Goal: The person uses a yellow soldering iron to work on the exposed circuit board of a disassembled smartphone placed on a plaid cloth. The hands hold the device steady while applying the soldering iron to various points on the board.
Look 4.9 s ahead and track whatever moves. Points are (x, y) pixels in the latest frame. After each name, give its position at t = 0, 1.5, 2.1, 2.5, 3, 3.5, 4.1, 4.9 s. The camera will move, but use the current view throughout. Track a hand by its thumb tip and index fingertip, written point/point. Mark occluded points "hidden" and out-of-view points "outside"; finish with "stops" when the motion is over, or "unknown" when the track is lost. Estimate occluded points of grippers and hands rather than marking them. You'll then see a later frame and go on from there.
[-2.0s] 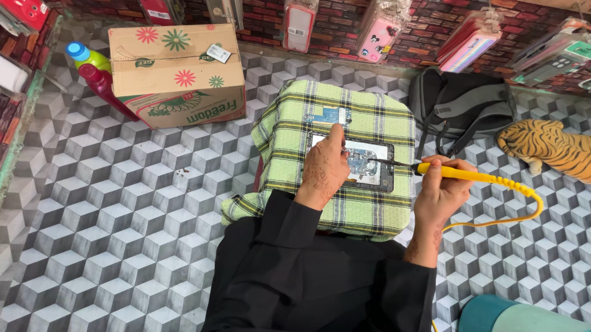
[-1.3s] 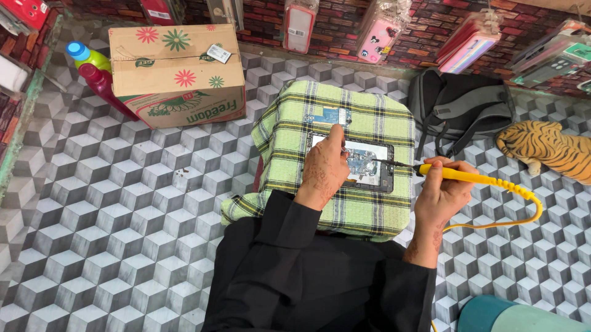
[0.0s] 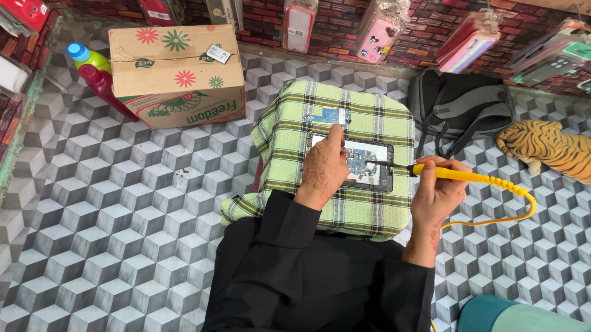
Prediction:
right hand: (430, 162)/(441, 164) (429, 163)/(441, 166) (430, 162)/(441, 165) (431, 164)/(441, 166) (432, 163)/(442, 166) (444, 162)/(454, 166) stops

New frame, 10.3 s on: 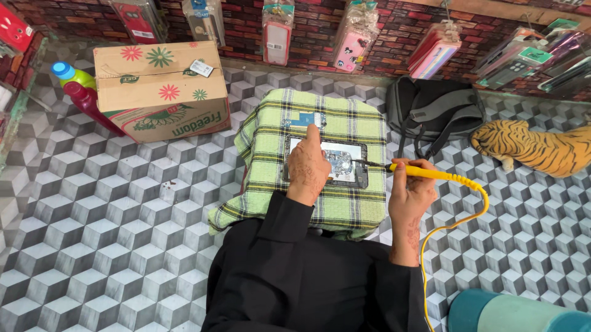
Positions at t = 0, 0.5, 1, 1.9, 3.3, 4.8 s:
left hand: (320, 152)/(313, 131) (321, 152)/(313, 140) (322, 155)/(314, 144) stops

